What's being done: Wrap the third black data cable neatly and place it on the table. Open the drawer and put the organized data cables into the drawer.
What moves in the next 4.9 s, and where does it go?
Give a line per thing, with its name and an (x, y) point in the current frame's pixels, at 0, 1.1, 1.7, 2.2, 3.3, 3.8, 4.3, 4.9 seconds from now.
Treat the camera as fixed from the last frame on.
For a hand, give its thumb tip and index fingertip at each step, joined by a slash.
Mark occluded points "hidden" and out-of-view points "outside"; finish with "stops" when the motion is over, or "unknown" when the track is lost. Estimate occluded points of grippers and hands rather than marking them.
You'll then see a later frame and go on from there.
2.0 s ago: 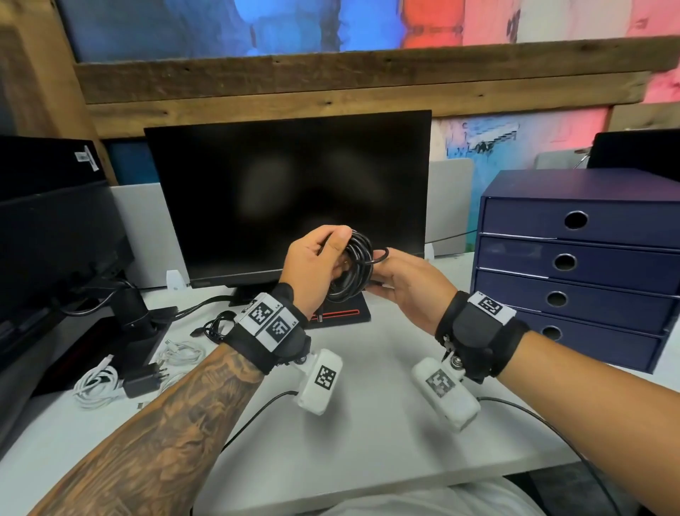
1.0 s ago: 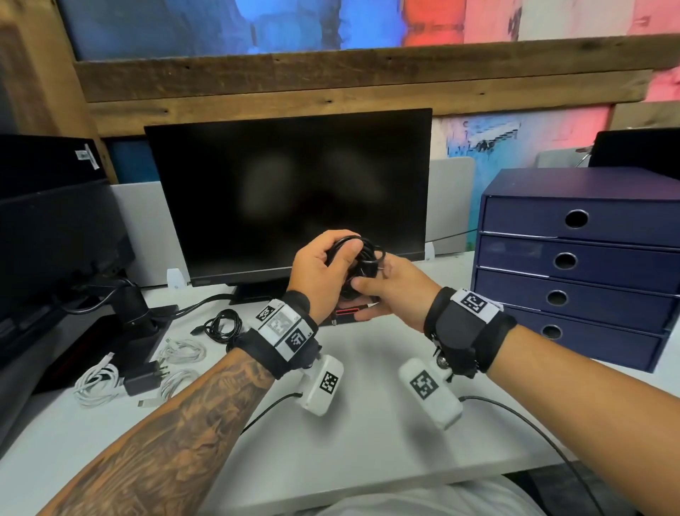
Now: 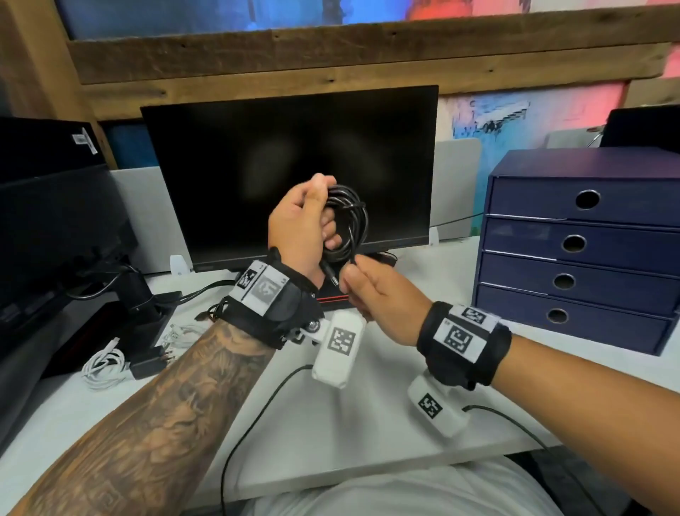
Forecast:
large coiled black cable: (346, 223) (359, 261) (341, 272) (284, 311) (289, 330) stops
navy blue drawer: (586, 200) (586, 200) (586, 200) (586, 200) (586, 200) (586, 200) (586, 200) (630, 197)
left hand: (318, 180)/(336, 187) (331, 223)/(350, 227) (331, 226)/(344, 250) (265, 298)/(268, 300) (267, 289)/(258, 296) (424, 222)/(418, 222) (544, 206)/(536, 161) (543, 218)/(553, 172)
right hand: (345, 270)/(346, 293) (355, 291)/(374, 296) (347, 265)/(348, 259) (287, 301)/(298, 294) (301, 290)/(315, 298) (434, 258)/(442, 251) (560, 229)/(578, 213) (574, 225)/(585, 214)

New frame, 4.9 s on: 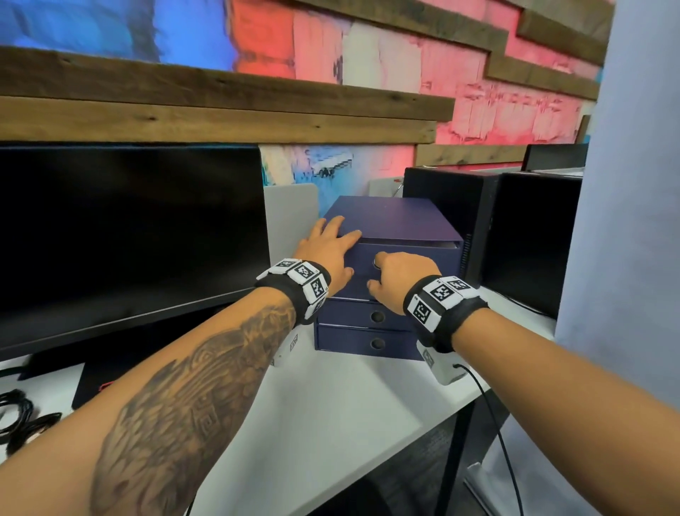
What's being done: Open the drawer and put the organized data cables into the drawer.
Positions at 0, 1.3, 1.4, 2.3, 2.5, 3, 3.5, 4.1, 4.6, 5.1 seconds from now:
large coiled black cable: (99, 425) (99, 425) (99, 425) (113, 407) (124, 364) (273, 225) (339, 259) (344, 268) stops
navy blue drawer: (395, 261) (379, 276) stops
left hand: (351, 270)/(356, 231) (124, 332)/(127, 339) (93, 363)/(94, 372) (98, 396)/(88, 408) (112, 347)/(107, 352) (258, 207)/(253, 214) (328, 241)/(302, 251) (332, 269)/(326, 266) (263, 236)/(262, 227) outside
right hand: (370, 277)/(378, 266) (161, 342)/(168, 337) (132, 359)/(142, 356) (112, 398)/(131, 385) (127, 354)/(147, 340) (279, 206)/(290, 196) (357, 249)/(353, 245) (350, 277)/(339, 274) (273, 237)/(275, 231) (9, 423)/(28, 419)

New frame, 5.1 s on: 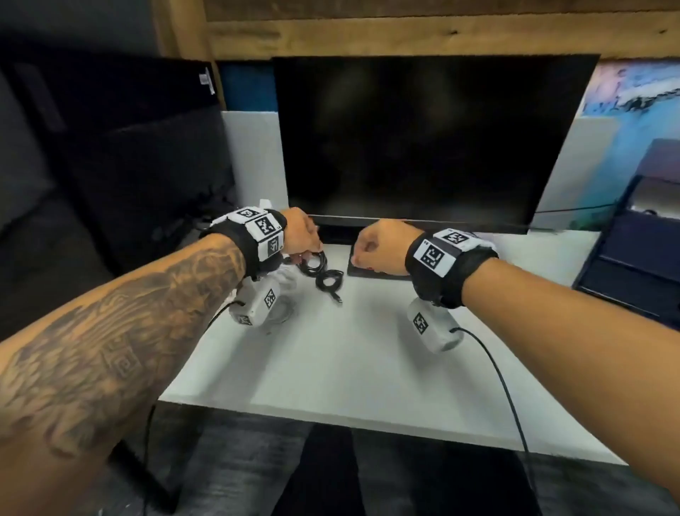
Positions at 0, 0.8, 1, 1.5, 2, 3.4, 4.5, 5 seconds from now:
coiled white cable: (280, 307) (288, 307) (314, 276) (553, 173) outside outside hidden hidden
left hand: (318, 247)/(310, 254) (286, 295)/(276, 297) (312, 268)/(307, 270) (545, 160)/(539, 155) outside outside (290, 240)/(293, 242) (261, 248)/(261, 253)
right hand: (349, 261)/(354, 264) (301, 299)/(304, 290) (326, 271)/(331, 262) (574, 164)/(572, 159) outside outside (324, 253)/(330, 253) (283, 279)/(287, 278)

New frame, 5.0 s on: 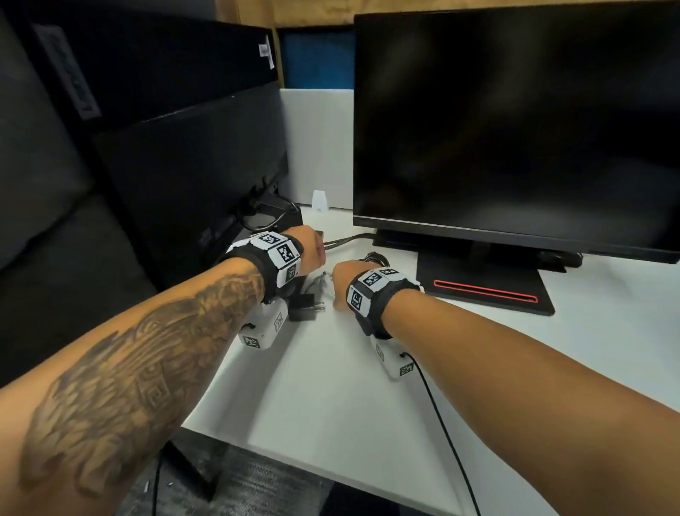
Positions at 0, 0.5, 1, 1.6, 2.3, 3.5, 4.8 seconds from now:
small white cable bundle: (321, 285) (332, 260) (522, 191) outside outside hidden hidden
left hand: (318, 255)/(318, 260) (307, 256)/(320, 244) (516, 201)/(533, 163) outside outside outside (398, 304)/(390, 308)
right hand: (342, 293)/(346, 292) (353, 267)/(349, 266) (564, 199)/(570, 200) outside unknown

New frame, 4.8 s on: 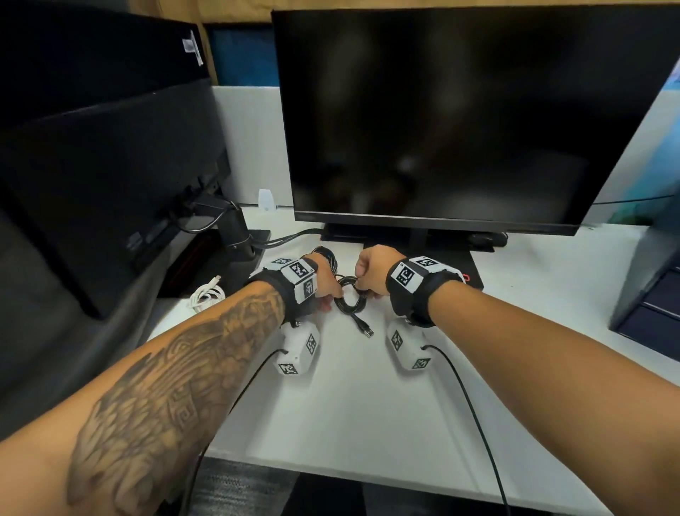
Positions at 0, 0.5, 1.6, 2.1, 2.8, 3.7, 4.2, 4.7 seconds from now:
small coiled black cable: (351, 298) (497, 190) outside outside outside stops
medium coiled black cable: (325, 257) (325, 257) hidden hidden hidden (319, 264) (327, 261) (509, 181)
left hand: (342, 293)/(335, 298) (480, 177)/(477, 171) outside outside outside (299, 252)/(297, 253) (321, 259)/(321, 235) (505, 176)/(502, 167)
right hand: (359, 284)/(360, 278) (491, 185)/(511, 164) outside outside outside (332, 254)/(341, 258) (340, 258)/(341, 255) (527, 169)/(524, 160)

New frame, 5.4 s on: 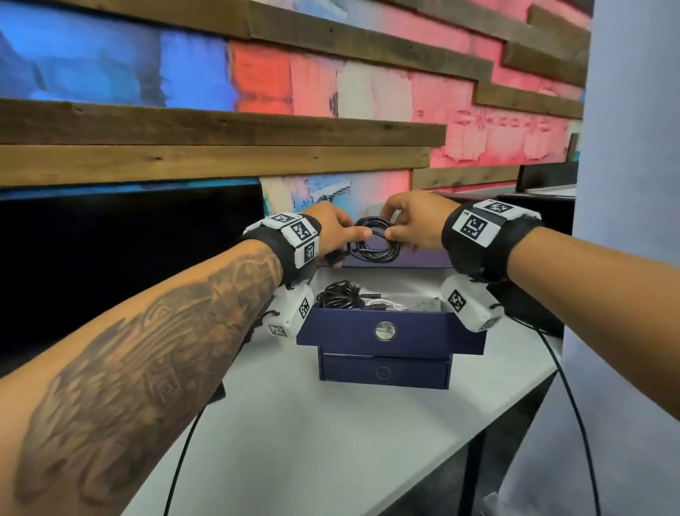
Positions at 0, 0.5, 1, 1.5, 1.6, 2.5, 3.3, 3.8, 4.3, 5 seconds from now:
medium coiled black cable: (373, 240) (403, 272) (406, 283) (406, 298) (405, 297) hidden hidden hidden hidden (407, 294)
white cable with black charger: hidden hidden hidden hidden hidden outside outside (20, 412) (297, 266) (434, 283)
left hand: (374, 232)/(356, 241) (361, 263)/(349, 269) (368, 280)/(354, 283) (368, 284)/(354, 284) (366, 281)/(353, 284) outside outside (36, 375)/(56, 371) (299, 239)/(302, 234) (403, 274)/(410, 277)
right hand: (387, 234)/(386, 224) (422, 268)/(417, 261) (425, 279)/(430, 283) (401, 296)/(388, 298) (399, 294)/(388, 296) outside outside (68, 419)/(37, 377) (306, 279)/(302, 257) (435, 276)/(451, 279)

